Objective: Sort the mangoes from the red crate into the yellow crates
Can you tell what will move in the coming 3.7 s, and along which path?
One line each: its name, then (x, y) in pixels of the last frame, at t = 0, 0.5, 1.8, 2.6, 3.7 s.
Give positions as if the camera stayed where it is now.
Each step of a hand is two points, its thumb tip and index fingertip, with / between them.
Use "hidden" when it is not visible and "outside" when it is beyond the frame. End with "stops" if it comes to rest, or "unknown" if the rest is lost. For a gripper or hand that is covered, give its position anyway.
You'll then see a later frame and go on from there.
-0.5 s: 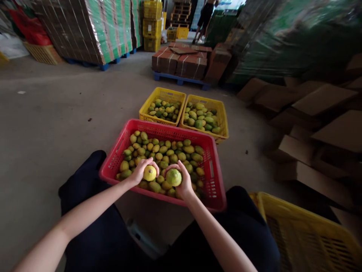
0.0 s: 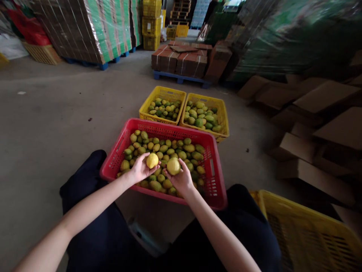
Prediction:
small yellow mango: (152, 160) (153, 160) (160, 164) (149, 161) (151, 172)
green mango: (174, 166) (172, 167) (175, 164) (175, 169) (170, 177)
left hand: (150, 154)/(157, 157) (150, 154)/(157, 158) (163, 173)/(164, 158) (149, 152)/(156, 155) (147, 164)/(151, 157)
right hand: (178, 159)/(172, 161) (176, 160)/(171, 162) (169, 169)/(177, 161) (177, 157)/(173, 160) (178, 171)/(175, 168)

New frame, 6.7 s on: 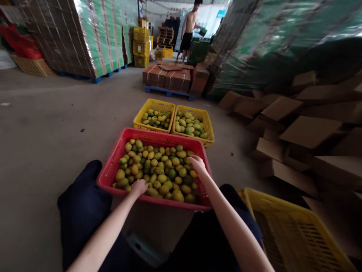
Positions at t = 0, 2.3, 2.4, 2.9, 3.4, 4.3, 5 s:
oval yellow mango: hidden (184, 168) (183, 167) (181, 163) (174, 163) (169, 174) (172, 171)
large round yellow-green mango: hidden hidden hidden (151, 151) (157, 162) (155, 169) (156, 170)
right hand: (188, 159)/(186, 159) (180, 168)/(182, 163) (179, 168)/(181, 163) (175, 165)/(178, 161) (168, 167)/(175, 157) (169, 163)/(168, 167) (169, 162)/(168, 165)

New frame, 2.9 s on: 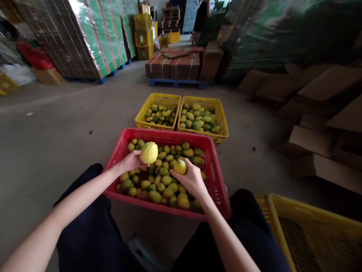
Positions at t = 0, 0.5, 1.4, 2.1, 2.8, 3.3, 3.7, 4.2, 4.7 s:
oval yellow mango: (180, 167) (170, 168) (166, 180) (169, 177) (170, 177) (171, 179) (171, 178) (162, 169) (152, 168)
large round yellow-green mango: (149, 153) (151, 168) (152, 173) (153, 175) (148, 175) (147, 176) (147, 178) (145, 181) (145, 186)
left hand: (144, 150)/(151, 154) (156, 180)/(153, 157) (152, 164)/(157, 175) (149, 168)/(155, 167) (144, 162)/(151, 164) (143, 166)/(150, 167) (143, 164)/(151, 167) (143, 170)/(149, 169) (148, 166)/(155, 170)
right hand: (172, 170)/(177, 165) (163, 173)/(170, 162) (164, 168)/(165, 172) (166, 167)/(165, 169) (170, 164)/(167, 168) (173, 165)/(168, 170) (173, 165)/(169, 169) (160, 170)/(162, 161) (137, 200)/(147, 173)

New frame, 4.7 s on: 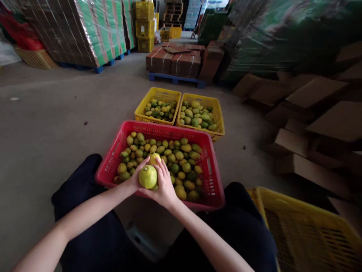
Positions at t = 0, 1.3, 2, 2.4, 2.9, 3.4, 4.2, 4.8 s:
oval yellow mango: (154, 159) (154, 160) (155, 160) (149, 157) (149, 159) (147, 160) (146, 164) (145, 163)
large round yellow-green mango: (148, 177) (173, 163) (169, 165) (174, 161) (172, 164) (174, 166) stops
left hand: (150, 158)/(158, 162) (158, 171)/(156, 152) (152, 157)/(154, 157) (147, 151)/(154, 154) (144, 153)/(151, 152) (144, 152)/(153, 152) (144, 152)/(150, 155) (143, 153)/(149, 154)
right hand: (141, 190)/(150, 164) (169, 168)/(179, 154) (170, 162)/(168, 162) (178, 157)/(172, 155) (179, 156)/(172, 156) (179, 156)/(174, 159) (177, 159)/(173, 161) unknown

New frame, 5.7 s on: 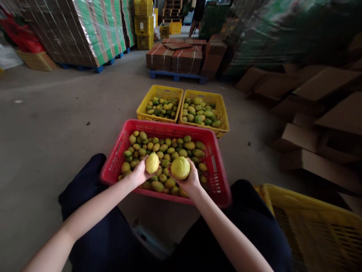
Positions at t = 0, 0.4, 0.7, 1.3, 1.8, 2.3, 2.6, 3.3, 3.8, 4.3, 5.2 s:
oval yellow mango: (152, 163) (153, 159) (153, 159) (155, 150) (157, 155) (156, 147) (156, 151) (148, 158) (145, 156) (157, 228) hidden
large round yellow-green mango: (180, 168) (177, 162) (177, 165) (176, 156) (177, 156) (184, 151) (177, 156) (181, 161) (185, 164) (210, 157) (178, 177)
left hand: (148, 155)/(156, 157) (151, 151)/(158, 158) (151, 153)/(159, 159) (158, 158)/(153, 145) (160, 166)/(156, 148) (151, 149)/(153, 146) (149, 147)/(157, 144) (147, 150)/(157, 146) (145, 150)/(152, 144) (169, 221)/(168, 235) unknown
right hand: (185, 159)/(180, 159) (183, 156)/(177, 155) (182, 157)/(173, 160) (172, 163)/(181, 150) (172, 165)/(184, 150) (192, 152)/(189, 148) (186, 154)/(180, 150) (186, 154)/(177, 153) (191, 154)/(183, 151) (217, 151)/(211, 144) (181, 166)/(178, 169)

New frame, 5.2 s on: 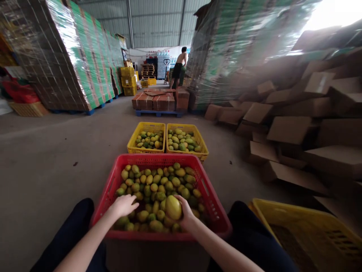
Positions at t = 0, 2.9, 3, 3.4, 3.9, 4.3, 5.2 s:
large round yellow-green mango: (173, 208) (185, 139) stops
long yellow-green mango: hidden (177, 187) (181, 185) (188, 179) (186, 176) (169, 201) (174, 183)
small yellow mango: hidden hidden hidden hidden (164, 206) (149, 198) (156, 184)
right hand: (173, 195)/(171, 199) (174, 177)/(172, 177) (178, 175)/(176, 177) (192, 169)/(188, 171) (186, 167)/(182, 168) (171, 191)/(167, 191) (166, 195)/(170, 177)

